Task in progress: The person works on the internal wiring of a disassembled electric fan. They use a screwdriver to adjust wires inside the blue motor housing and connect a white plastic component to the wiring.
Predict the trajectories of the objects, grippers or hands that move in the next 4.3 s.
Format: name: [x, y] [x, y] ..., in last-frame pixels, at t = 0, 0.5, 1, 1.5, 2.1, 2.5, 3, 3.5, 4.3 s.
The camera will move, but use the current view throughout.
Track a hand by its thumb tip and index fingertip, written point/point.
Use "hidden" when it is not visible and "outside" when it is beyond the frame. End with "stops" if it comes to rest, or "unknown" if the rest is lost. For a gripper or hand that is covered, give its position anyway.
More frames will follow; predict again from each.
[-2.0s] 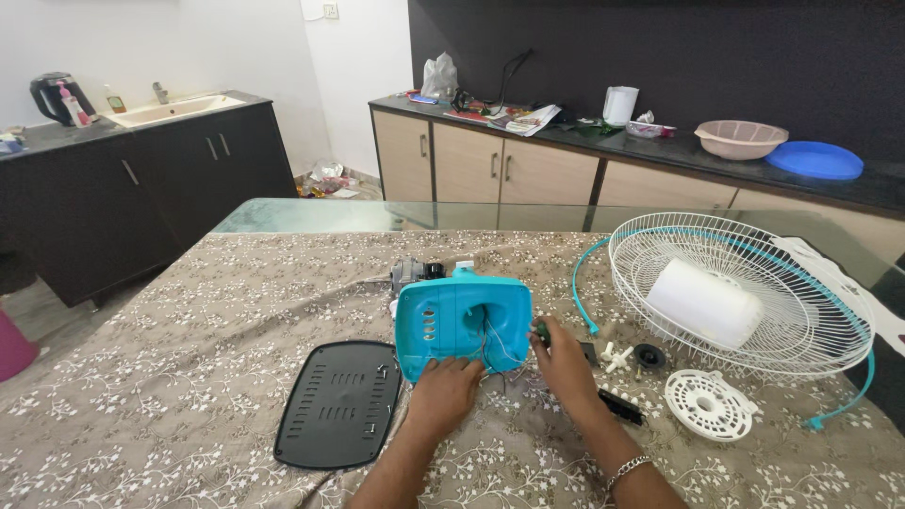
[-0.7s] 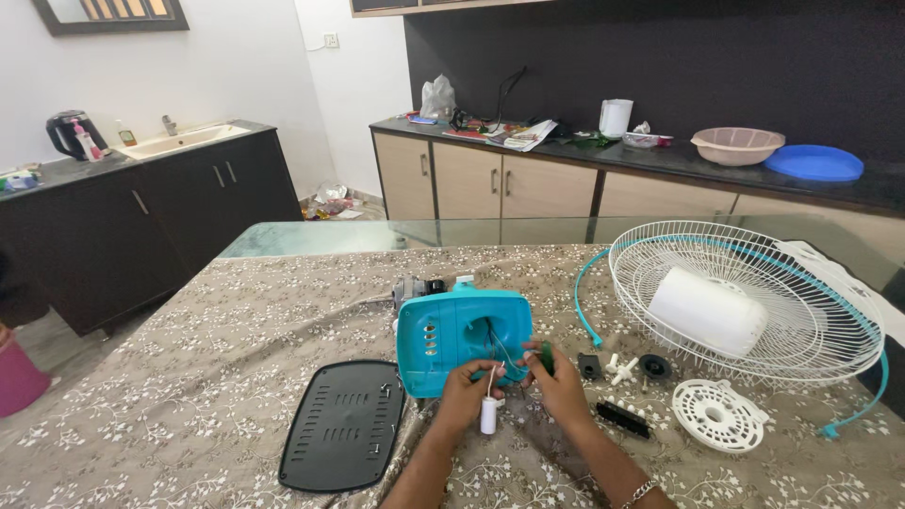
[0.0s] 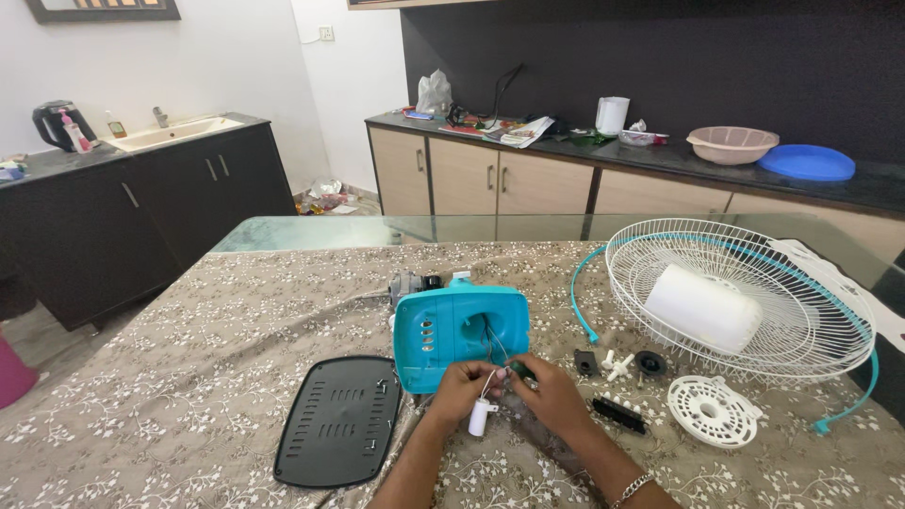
green-handled screwdriver: [522, 370] [522, 371] [517, 373] [521, 371] [522, 372] [527, 373] [525, 375] [523, 379] [545, 359]
right hand: [511, 378]/[512, 362] [515, 377]/[518, 357] [514, 383]/[512, 362] [511, 378]/[510, 368] [508, 378]/[509, 370] [512, 378]/[510, 370] [514, 383]/[517, 367] [516, 390]/[515, 369] [526, 356]/[526, 355]

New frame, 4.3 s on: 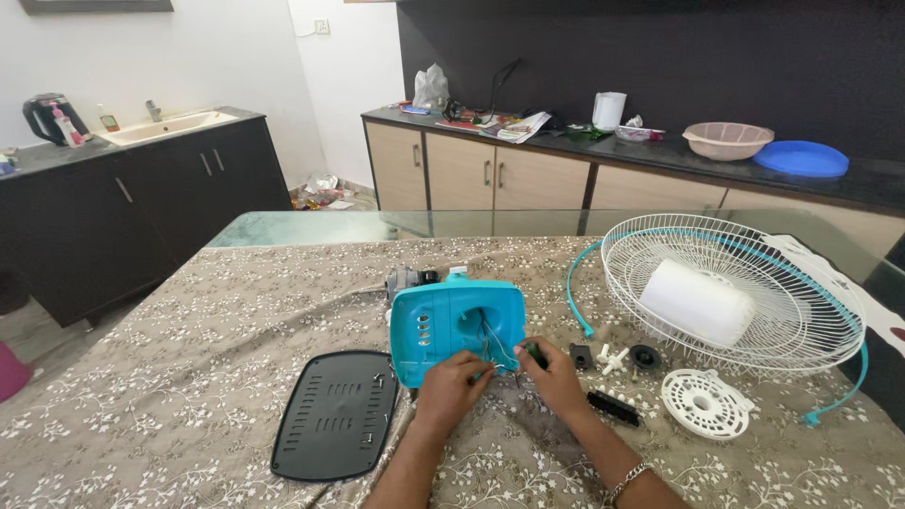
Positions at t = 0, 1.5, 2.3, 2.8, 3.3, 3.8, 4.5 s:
green-handled screwdriver: [537, 355] [531, 353] [532, 358] hidden hidden hidden [513, 360]
left hand: [491, 375]/[491, 367] [498, 399]/[495, 390] [501, 397]/[501, 389] [497, 397]/[498, 389] [498, 399]/[494, 391] [496, 396]/[498, 388] [485, 367]/[484, 361]
right hand: [519, 351]/[519, 351] [530, 335]/[534, 363] [532, 340]/[540, 368] [526, 345]/[533, 370] [517, 346]/[528, 371] [509, 348]/[524, 374] [495, 355]/[498, 349]

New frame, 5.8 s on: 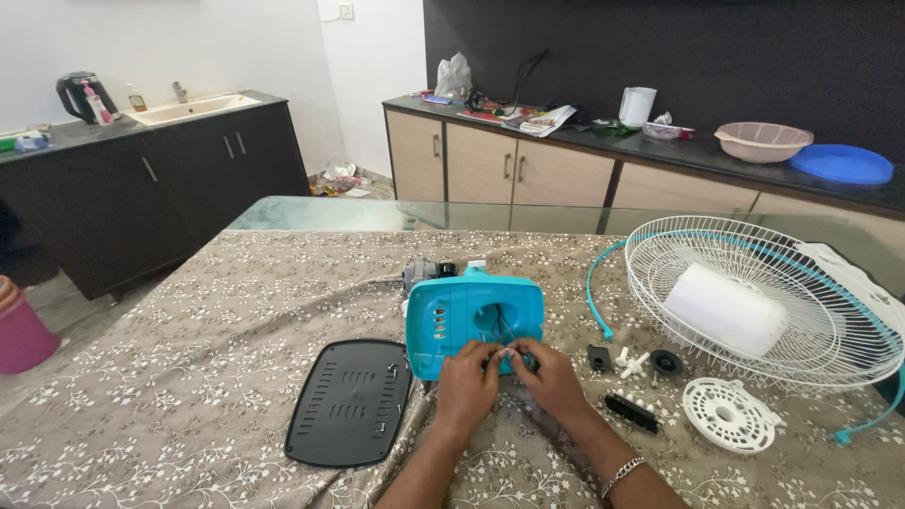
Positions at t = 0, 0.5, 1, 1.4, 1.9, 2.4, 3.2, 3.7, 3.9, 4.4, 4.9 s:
green-handled screwdriver: [529, 361] [531, 361] [532, 359] [562, 350] [558, 347] [553, 345] [552, 343] stops
left hand: [499, 354]/[501, 350] [503, 356]/[500, 352] [505, 362]/[504, 356] [514, 391]/[516, 385] [513, 396]/[516, 389] [511, 394]/[514, 381] [507, 393]/[515, 366] [506, 393]/[514, 366] [506, 393]/[514, 367] [510, 392]/[516, 383] [506, 392]/[514, 384]
right hand: [511, 356]/[511, 346] [513, 355]/[513, 346] [516, 361]/[517, 349] [565, 330]/[561, 348] [540, 330]/[545, 355] [538, 328]/[542, 353] [535, 328]/[542, 353] stops

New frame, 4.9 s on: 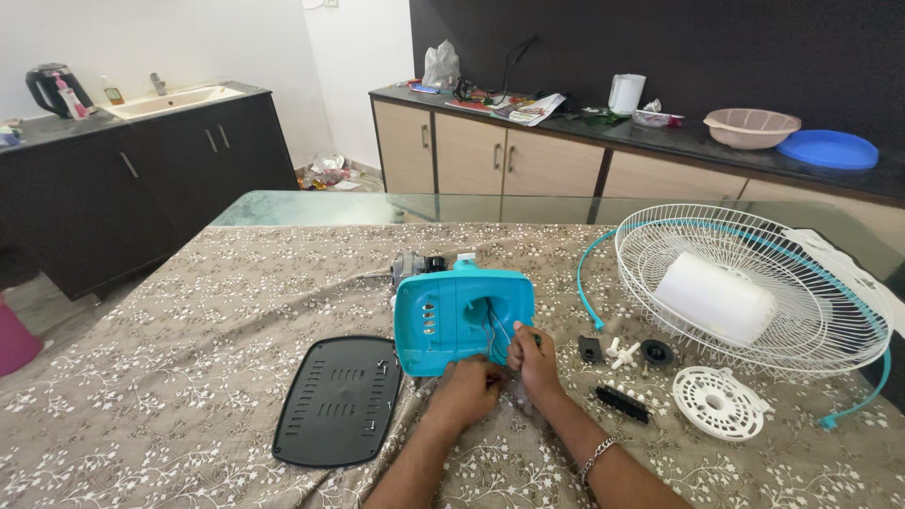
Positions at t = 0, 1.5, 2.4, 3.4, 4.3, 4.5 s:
green-handled screwdriver: [536, 339] [539, 340] hidden hidden [519, 354] [526, 349]
left hand: [496, 386]/[504, 378] [495, 383]/[505, 377] [498, 383]/[504, 374] [495, 355]/[496, 345] [490, 351]/[491, 339] [487, 349]/[489, 340]
right hand: [519, 324]/[526, 349] [522, 326]/[530, 349] [499, 331]/[511, 354] [539, 326]/[540, 348] [503, 350]/[507, 339] [507, 344]/[502, 343]

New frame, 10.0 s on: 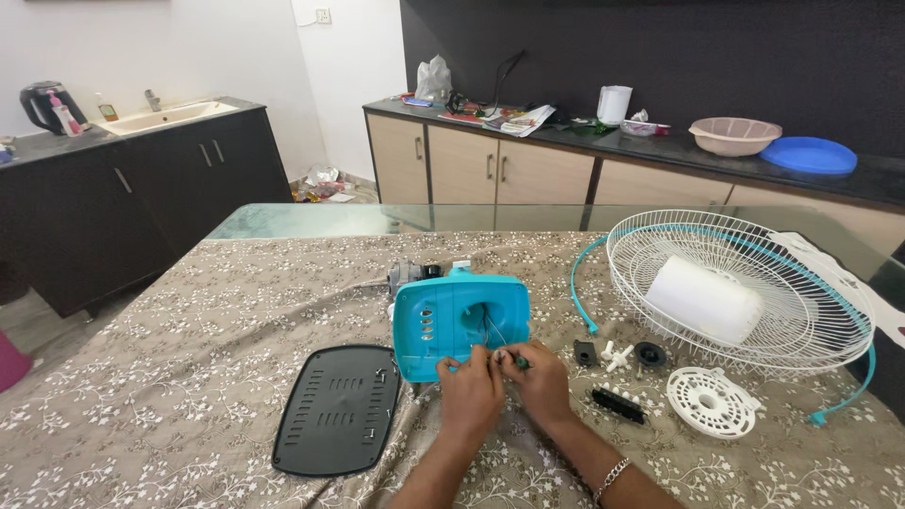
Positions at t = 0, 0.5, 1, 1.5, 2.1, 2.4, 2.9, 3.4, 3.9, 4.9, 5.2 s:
green-handled screwdriver: [520, 362] [517, 362] [517, 361] [533, 357] [573, 332] [550, 344] [519, 365] [527, 360] stops
white cylindrical capacitor with leads: hidden hidden hidden hidden [497, 388] [494, 382] [497, 370] [524, 390] [533, 397] stops
left hand: [497, 358]/[491, 361] [494, 357]/[492, 359] [496, 360]/[491, 361] [480, 348]/[477, 348] [491, 353]/[492, 351] [490, 348]/[491, 344] [479, 343]/[480, 341] [487, 354]/[485, 351] [474, 350]/[476, 347] [491, 360]/[489, 353] [489, 367]/[490, 356]
right hand: [501, 356]/[503, 350] [498, 358]/[501, 347] [502, 357]/[506, 350] [513, 352]/[510, 337] [553, 321]/[572, 290] [520, 337]/[531, 325] [490, 373]/[493, 342] [500, 359]/[498, 351] [505, 356]/[502, 356] [503, 363]/[504, 356] [508, 361]/[503, 364]

